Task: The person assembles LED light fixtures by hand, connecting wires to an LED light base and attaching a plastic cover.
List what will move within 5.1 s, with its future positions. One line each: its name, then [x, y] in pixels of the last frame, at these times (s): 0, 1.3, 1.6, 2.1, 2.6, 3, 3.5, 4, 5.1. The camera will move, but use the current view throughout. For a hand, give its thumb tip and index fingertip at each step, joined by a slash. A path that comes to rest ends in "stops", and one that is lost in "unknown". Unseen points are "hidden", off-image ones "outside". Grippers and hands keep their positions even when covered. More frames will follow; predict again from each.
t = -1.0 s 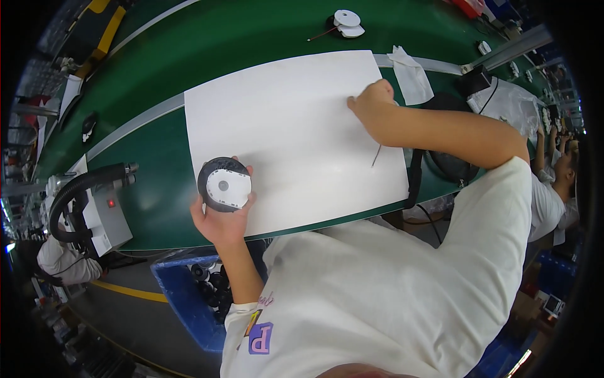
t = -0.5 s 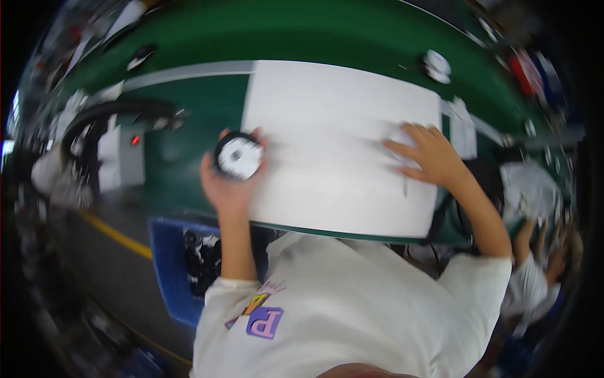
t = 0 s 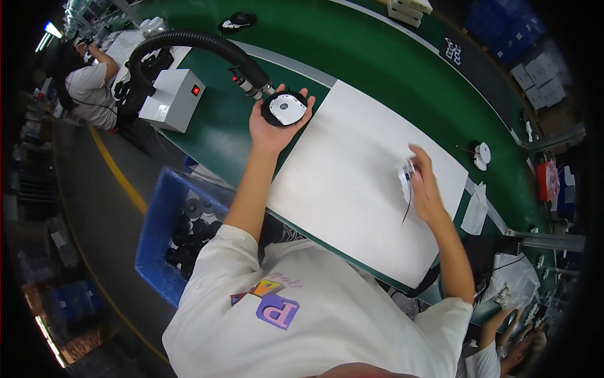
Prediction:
black round cover with white insert: [285, 108] [247, 186] [249, 185] [250, 185] [249, 176] [248, 170] [296, 114] [361, 147] [383, 150]
white LED base with wire: [407, 177] [283, 110] [289, 110] [284, 114] [284, 113] [282, 105] [388, 159] [390, 157] [403, 153]
left hand: [264, 100]/[284, 88] [218, 177]/[242, 156] [222, 175]/[245, 155] [224, 174]/[246, 156] unknown
right hand: [413, 176]/[407, 151] [301, 89]/[289, 84] [308, 89]/[295, 83] [304, 93]/[285, 89] [305, 91]/[287, 86] [295, 87]/[273, 95] [385, 125]/[362, 119] [371, 163]/[380, 135] [392, 166]/[378, 110]

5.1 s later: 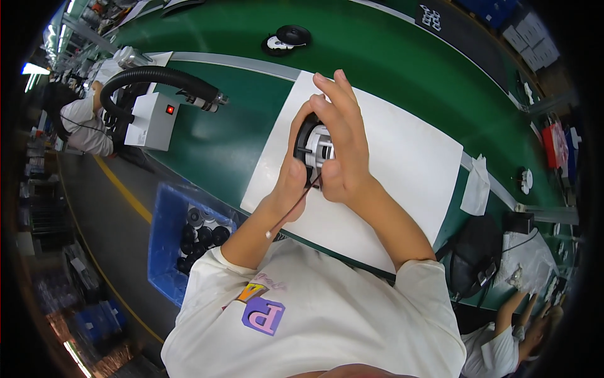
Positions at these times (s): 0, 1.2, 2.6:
black round cover with white insert: [307, 146] [447, 91] [447, 91]
white LED base with wire: [323, 147] [453, 88] [453, 88]
black cover and white base pair: [287, 40] [287, 40] [420, 189]
left hand: [292, 159]/[320, 104] [356, 49]/[357, 26] [407, 209]/[434, 194]
right hand: [325, 162]/[302, 102] [547, 176]/[544, 133] [541, 194]/[537, 145]

